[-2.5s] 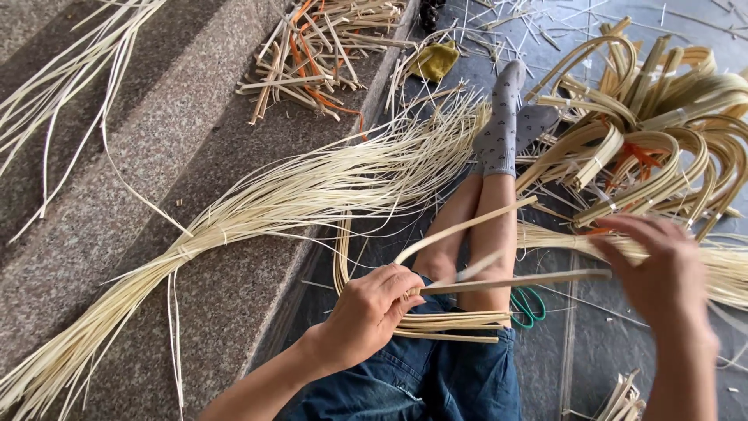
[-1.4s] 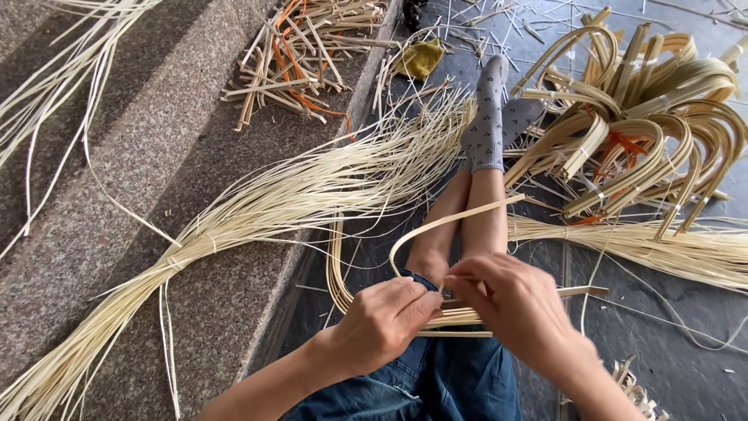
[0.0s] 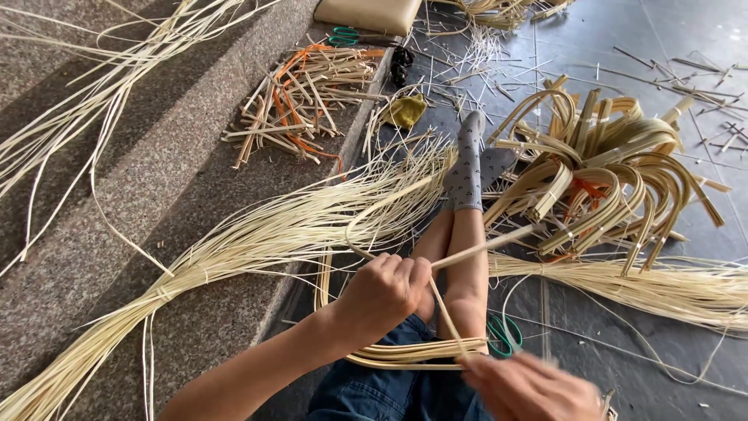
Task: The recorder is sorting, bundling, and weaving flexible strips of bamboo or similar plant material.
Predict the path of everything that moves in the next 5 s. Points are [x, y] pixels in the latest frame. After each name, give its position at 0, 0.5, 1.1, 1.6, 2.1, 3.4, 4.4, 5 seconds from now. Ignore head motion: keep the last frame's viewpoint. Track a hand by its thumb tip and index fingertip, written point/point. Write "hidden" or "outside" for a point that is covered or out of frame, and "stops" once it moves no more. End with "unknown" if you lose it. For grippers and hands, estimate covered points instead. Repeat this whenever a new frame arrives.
bent bamboo frame piece with straight stick: [428, 267] [426, 352] [424, 363] [424, 360] [425, 289] [417, 312] [394, 326] [389, 294]
thin pale binding strip: [446, 318] [447, 308] [458, 331] [467, 327] [450, 335] [432, 358] [414, 344] [386, 330]
left hand: [419, 279]/[411, 277] [411, 355]/[410, 348] [406, 366]/[411, 355] [402, 364]/[416, 350] [412, 308]/[413, 299] [398, 326]/[404, 313] [381, 335]/[384, 322] [373, 308]/[383, 283]
right hand: [478, 368]/[469, 349] [471, 284]/[463, 290] [507, 274]/[497, 267] [514, 304]/[503, 319] unknown

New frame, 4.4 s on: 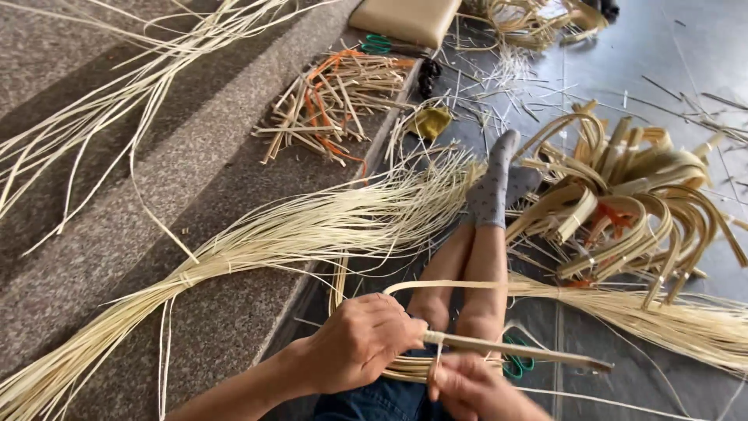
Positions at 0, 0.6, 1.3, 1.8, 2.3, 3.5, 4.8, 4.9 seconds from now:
bent bamboo frame piece with straight stick: [428, 336] [420, 303] [408, 289] [422, 300] [413, 321] [428, 348] [415, 296] [420, 300]
thin pale binding strip: [439, 355] [412, 339] [444, 358] [429, 343] [426, 333] [444, 322] [442, 360] [461, 356]
left hand: [414, 344]/[419, 330] [402, 316]/[415, 291] [398, 294]/[400, 289] [407, 316]/[416, 290] [408, 330]/[405, 323] [420, 354]/[417, 344] [396, 301]/[404, 291] [404, 306]/[410, 296]
right hand: [452, 382]/[445, 399] [420, 367]/[413, 393] [563, 403]/[558, 360] [456, 400]/[446, 374] [447, 337]/[434, 347] [471, 298]/[466, 295] [634, 420]/[643, 391] [556, 390]/[567, 349]

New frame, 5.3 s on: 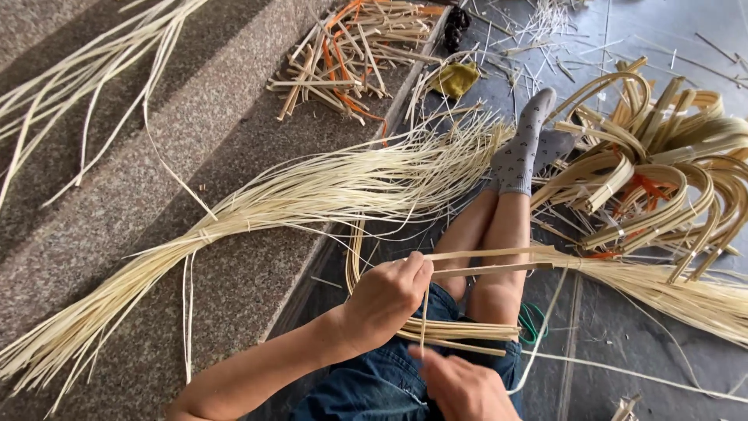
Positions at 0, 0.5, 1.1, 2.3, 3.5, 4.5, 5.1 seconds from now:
bent bamboo frame piece with straight stick: [435, 274] [435, 300] [437, 297] [453, 330] [441, 293] [450, 297] [432, 287]
thin pale binding strip: [423, 322] [445, 303] [446, 302] [460, 305] [436, 312] [450, 342] [426, 328]
left hand: [421, 280]/[424, 269] [422, 304]/[422, 299] [424, 302]/[427, 292] [447, 332]/[431, 326] [427, 297]/[435, 281] [444, 303]/[435, 291] [416, 295]/[424, 274]
right hand: [434, 366]/[426, 340] [456, 305]/[448, 295] [453, 294]/[440, 305] [480, 283]/[473, 282] [440, 328]/[430, 348] [482, 360]/[483, 357] [433, 367]/[423, 366]

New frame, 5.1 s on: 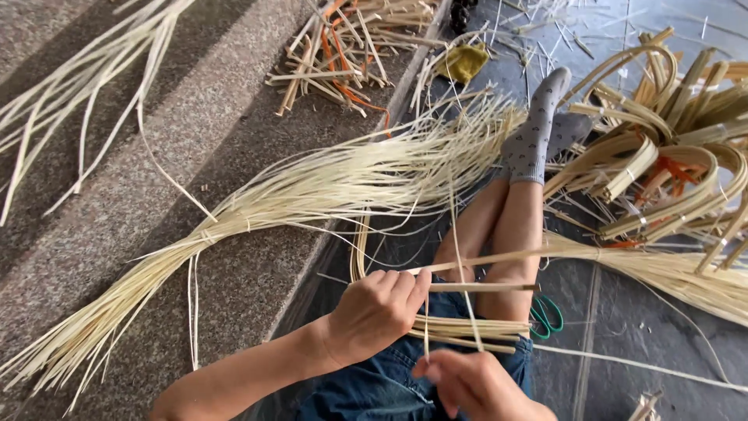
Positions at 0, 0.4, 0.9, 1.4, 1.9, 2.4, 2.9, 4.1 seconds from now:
bent bamboo frame piece with straight stick: [432, 287] [447, 326] [457, 322] [439, 321] [454, 321] [442, 317] [441, 284] [436, 324]
thin pale binding strip: [427, 327] [455, 304] [474, 296] [470, 303] [474, 292] [472, 327] [497, 289] [457, 302]
left hand: [416, 294]/[425, 273] [435, 325]/[431, 320] [445, 323]/[436, 316] [424, 319]/[419, 319] [445, 323]/[435, 315] [427, 314]/[429, 313] [436, 294]/[436, 284] [431, 332]/[421, 325]
right hand: [435, 367]/[425, 365] [471, 285]/[465, 285] [504, 288]/[497, 280] [499, 292]/[487, 302] [505, 277]/[502, 277] [492, 341]/[485, 328] [565, 349]/[577, 282] [486, 292]/[478, 289]

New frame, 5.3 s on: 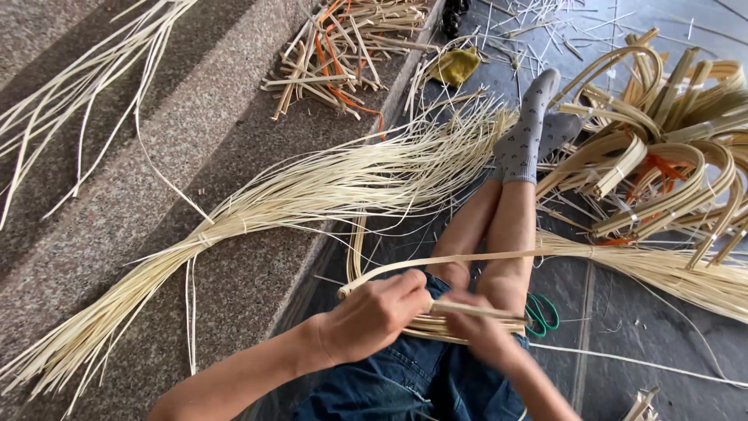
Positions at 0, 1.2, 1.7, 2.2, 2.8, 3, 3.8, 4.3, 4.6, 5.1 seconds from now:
bent bamboo frame piece with straight stick: [430, 305] [434, 320] [444, 332] [437, 295] [434, 306] [439, 336] [431, 326] [435, 333] [428, 313] [434, 327]
thin pale binding strip: [439, 308] [440, 300] [455, 303] [447, 333] [448, 327] [459, 301] [445, 305] [456, 301] [433, 339] [446, 329]
left hand: [422, 310]/[419, 303] [427, 325]/[419, 320] [441, 335]/[428, 330] [427, 306]/[433, 285] [426, 312]/[426, 299] [438, 344]/[428, 334] [433, 339]/[426, 329] [431, 340]/[424, 330] [427, 325]/[432, 305] [438, 338]/[432, 327]
right hand: [444, 304]/[441, 313] [453, 287]/[443, 293] [472, 282]/[470, 289] [465, 369]/[458, 381] [457, 357]/[457, 350] [477, 285]/[476, 286] [460, 291]/[456, 299] [477, 289]/[472, 297] [443, 355]/[436, 370] [459, 319]/[449, 334]

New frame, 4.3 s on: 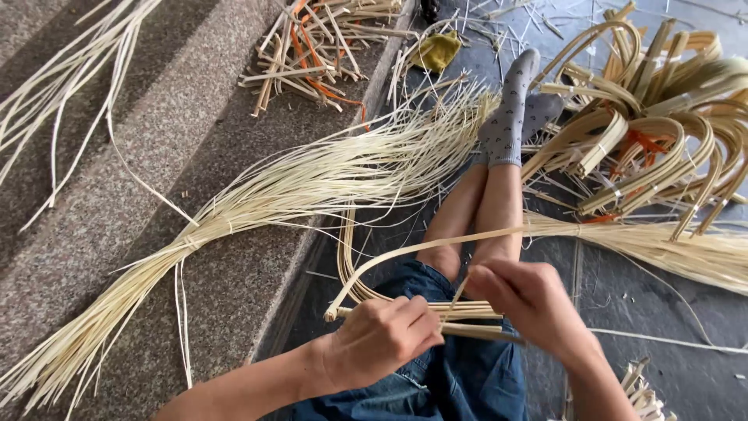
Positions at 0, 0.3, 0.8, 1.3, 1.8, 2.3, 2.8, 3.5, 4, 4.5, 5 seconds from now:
bent bamboo frame piece with straight stick: [435, 327] [428, 308] [434, 321] [436, 325] [425, 306] [428, 316] [425, 321] [433, 326] [425, 302] [413, 302] [420, 323]
thin pale binding strip: [456, 296] [433, 334] [446, 325] [460, 299] [470, 310] [456, 284] [454, 289] [464, 292] [449, 320] [434, 331] [444, 319]
left hand: [431, 334]/[424, 324] [427, 320]/[432, 300] [439, 332]/[432, 322] [444, 338]/[432, 326] [425, 314]/[423, 309] [437, 326]/[422, 319] [437, 342]/[424, 325] [446, 343]/[432, 332] [437, 306]/[431, 297] [422, 310]/[427, 297] [436, 333]/[426, 325]
right hand: [476, 284]/[471, 293] [443, 351]/[436, 365] [457, 315]/[448, 330] [476, 274]/[470, 297] [498, 318]/[500, 324] [483, 254]/[477, 266] [475, 260]/[470, 269] [487, 262]/[480, 277] [458, 347]/[469, 337] [443, 355]/[432, 369] [457, 307]/[452, 325]

